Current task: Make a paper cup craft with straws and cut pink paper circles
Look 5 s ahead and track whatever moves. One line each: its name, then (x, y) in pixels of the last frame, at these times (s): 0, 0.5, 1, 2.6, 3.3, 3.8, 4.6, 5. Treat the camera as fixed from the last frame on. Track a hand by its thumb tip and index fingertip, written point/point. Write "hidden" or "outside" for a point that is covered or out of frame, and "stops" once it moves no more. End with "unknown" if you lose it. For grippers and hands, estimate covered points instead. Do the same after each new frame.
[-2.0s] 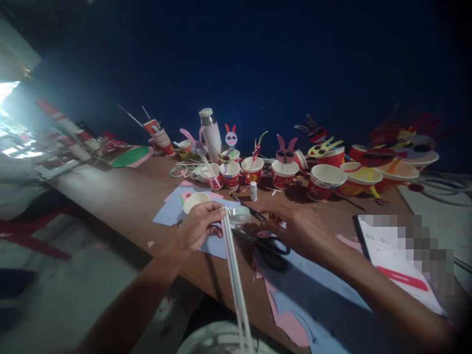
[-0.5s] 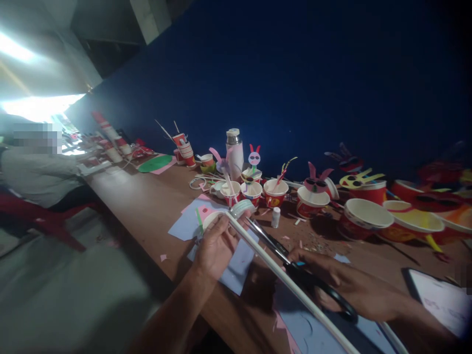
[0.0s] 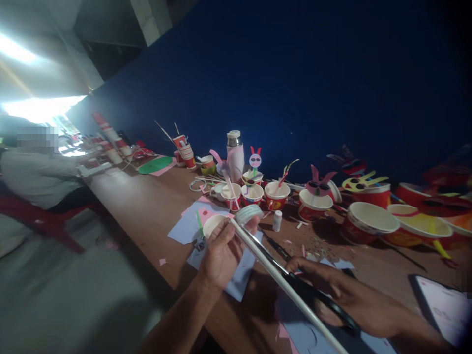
bundle of pale straws: (286, 285) (292, 292) (297, 299) (274, 261) (282, 277) (260, 276) (259, 265) (259, 258)
clear tape roll: (249, 214) (253, 220) (259, 226) (274, 220) (295, 237) (294, 249) (290, 247) (287, 244)
black-handled scissors: (296, 279) (297, 283) (297, 281) (302, 295) stops
left hand: (235, 223)/(236, 222) (242, 230)/(241, 230) (249, 233)/(249, 230) (256, 220)/(256, 219) (268, 236)/(270, 235) (269, 238)/(273, 228) (284, 255)/(280, 247) (285, 255)/(277, 248)
right hand: (311, 301)/(290, 290) (300, 305)/(293, 291) (298, 295)/(292, 287) (307, 257)/(304, 268) (305, 245)/(299, 239) (304, 255)/(295, 243) (304, 248)/(295, 235) (304, 253)/(295, 249)

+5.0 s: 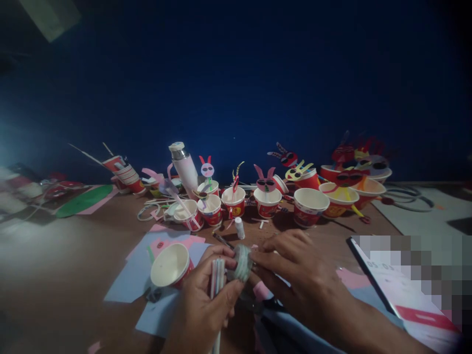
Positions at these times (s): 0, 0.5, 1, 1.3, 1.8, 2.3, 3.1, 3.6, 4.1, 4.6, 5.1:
bundle of pale straws: (217, 295) (222, 289) (218, 289) (217, 295) (199, 326) (205, 346) (230, 317) (250, 268) (244, 275) (249, 278) (247, 282)
clear tape roll: (243, 264) (247, 269) (248, 275) (250, 281) (232, 260) (290, 229) (282, 238) stops
left hand: (244, 278)/(236, 271) (248, 286)/(244, 278) (247, 292)/(246, 283) (246, 298)/(247, 289) (223, 276)/(227, 268) (224, 274)/(229, 268) (214, 237)/(227, 233) (230, 238)/(231, 219) (217, 244)/(218, 236) (218, 245)/(220, 245) (219, 248)/(222, 257)
right hand: (261, 269)/(252, 267) (264, 266)/(259, 272) (264, 250)/(268, 261) (273, 236)/(275, 246) (260, 252)/(251, 248) (297, 222)/(297, 227) (256, 261)/(264, 285) (252, 277)/(245, 278) (251, 287)/(242, 296) (254, 287)/(246, 291) (253, 288)/(251, 301)

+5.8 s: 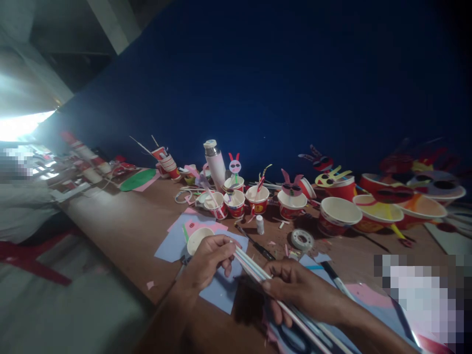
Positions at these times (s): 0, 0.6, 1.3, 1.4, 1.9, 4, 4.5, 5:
bundle of pale straws: (284, 303) (349, 315) (294, 243) (275, 242) (258, 253) hidden (240, 265) (242, 269)
red paper cup with white inside: (199, 242) (199, 242) (199, 242) (199, 242) (199, 242) (205, 250) (214, 251) (212, 256)
left hand: (235, 243)/(239, 248) (247, 257)/(246, 267) (253, 276)/(252, 283) (258, 294)/(255, 298) (258, 308)/(254, 327) (210, 260)/(198, 236) (221, 266)/(206, 239) (219, 273)/(202, 241)
right hand: (264, 276)/(267, 298) (261, 282)/(251, 267) (268, 254)/(259, 261) (264, 259)/(258, 271) (248, 281)/(253, 297) unknown

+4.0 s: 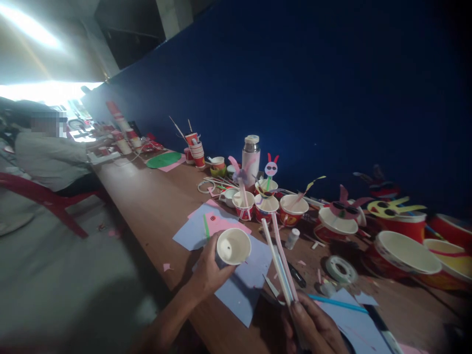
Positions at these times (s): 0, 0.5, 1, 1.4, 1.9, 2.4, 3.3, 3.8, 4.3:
bundle of pale straws: hidden (277, 278) (278, 283) (281, 280) (278, 301) (282, 237) (357, 304) (355, 308) (344, 324)
red paper cup with white inside: (233, 248) (243, 253) (241, 257) stops
left hand: (235, 260)/(225, 230) (247, 270)/(234, 236) (244, 277)/(229, 237) (221, 258)/(219, 234) (239, 263)/(240, 262) (230, 249)/(228, 249) (284, 301)/(285, 312) (295, 332)/(288, 290) (299, 332)/(308, 340)

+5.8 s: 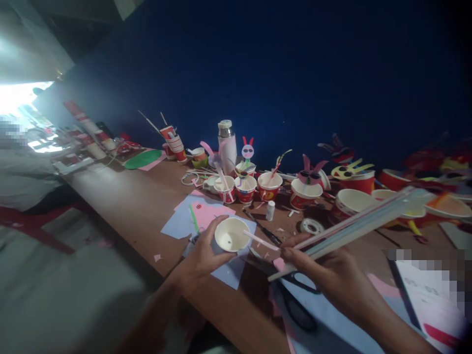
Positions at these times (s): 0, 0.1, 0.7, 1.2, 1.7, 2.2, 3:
bundle of pale straws: (343, 234) (371, 232) (298, 246) (314, 243) (310, 231) (276, 268) (182, 277)
black-handled scissors: (286, 287) (286, 287) (286, 287) (286, 287) (286, 287) (286, 287) (272, 275)
red paper cup with white inside: (232, 237) (240, 243) (261, 256) (256, 251) (210, 208) (190, 206) (190, 206)
left hand: (235, 251)/(227, 217) (240, 259)/(236, 222) (262, 276)/(259, 236) (256, 266)/(250, 227) (216, 216)/(203, 195) (198, 230)/(190, 211) (185, 243)/(187, 248)
right hand: (286, 249)/(282, 258) (293, 246)/(289, 252) (285, 262)/(283, 268) (294, 255)/(286, 258) (291, 238)/(287, 253) (262, 277)/(267, 296) (266, 277)/(260, 266)

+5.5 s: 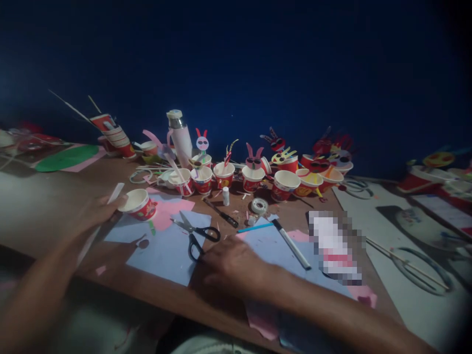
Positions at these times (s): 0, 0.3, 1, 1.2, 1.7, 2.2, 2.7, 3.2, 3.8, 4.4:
bundle of pale straws: (100, 224) (98, 214) (195, 263) (204, 253) (213, 250) (195, 252) (186, 246) (188, 241) (191, 241) (175, 233)
blue paper sheet with scalloped cuts: (288, 270) (288, 270) (285, 293) (283, 285) (272, 277) (260, 279) (252, 278) (250, 275) (253, 276) (246, 242)
large pink paper sheet: (263, 320) (263, 320) (263, 320) (263, 320) (252, 312) (243, 317) (229, 316) stops
short blue straw: (254, 227) (254, 227) (248, 233) (254, 230) (251, 228) (257, 290) stops
white marker with black cap: (291, 244) (291, 244) (291, 244) (289, 239) (285, 229) (282, 222) (273, 222) (288, 218) (299, 216) hidden
smartphone with lit screen: (334, 246) (334, 246) (334, 246) (334, 246) (334, 246) (322, 247) (312, 239) (325, 226) (331, 223) (331, 223)
left hand: (126, 198)/(120, 213) (121, 207)/(115, 220) (230, 257)/(231, 251) (243, 253)/(237, 237) (240, 246)/(237, 238) (220, 242)/(222, 243) (208, 239)/(209, 240) (203, 237)/(203, 239) (210, 240)/(211, 233) (193, 229)/(190, 231)
right hand: (204, 285)/(208, 266) (260, 255)/(249, 248) (251, 244)/(243, 243) (261, 233)/(255, 234) (262, 232)/(258, 233) (258, 240)/(254, 240) (267, 248)/(260, 247) (292, 238)/(279, 236) (273, 245)/(268, 229) (281, 217)/(277, 216)

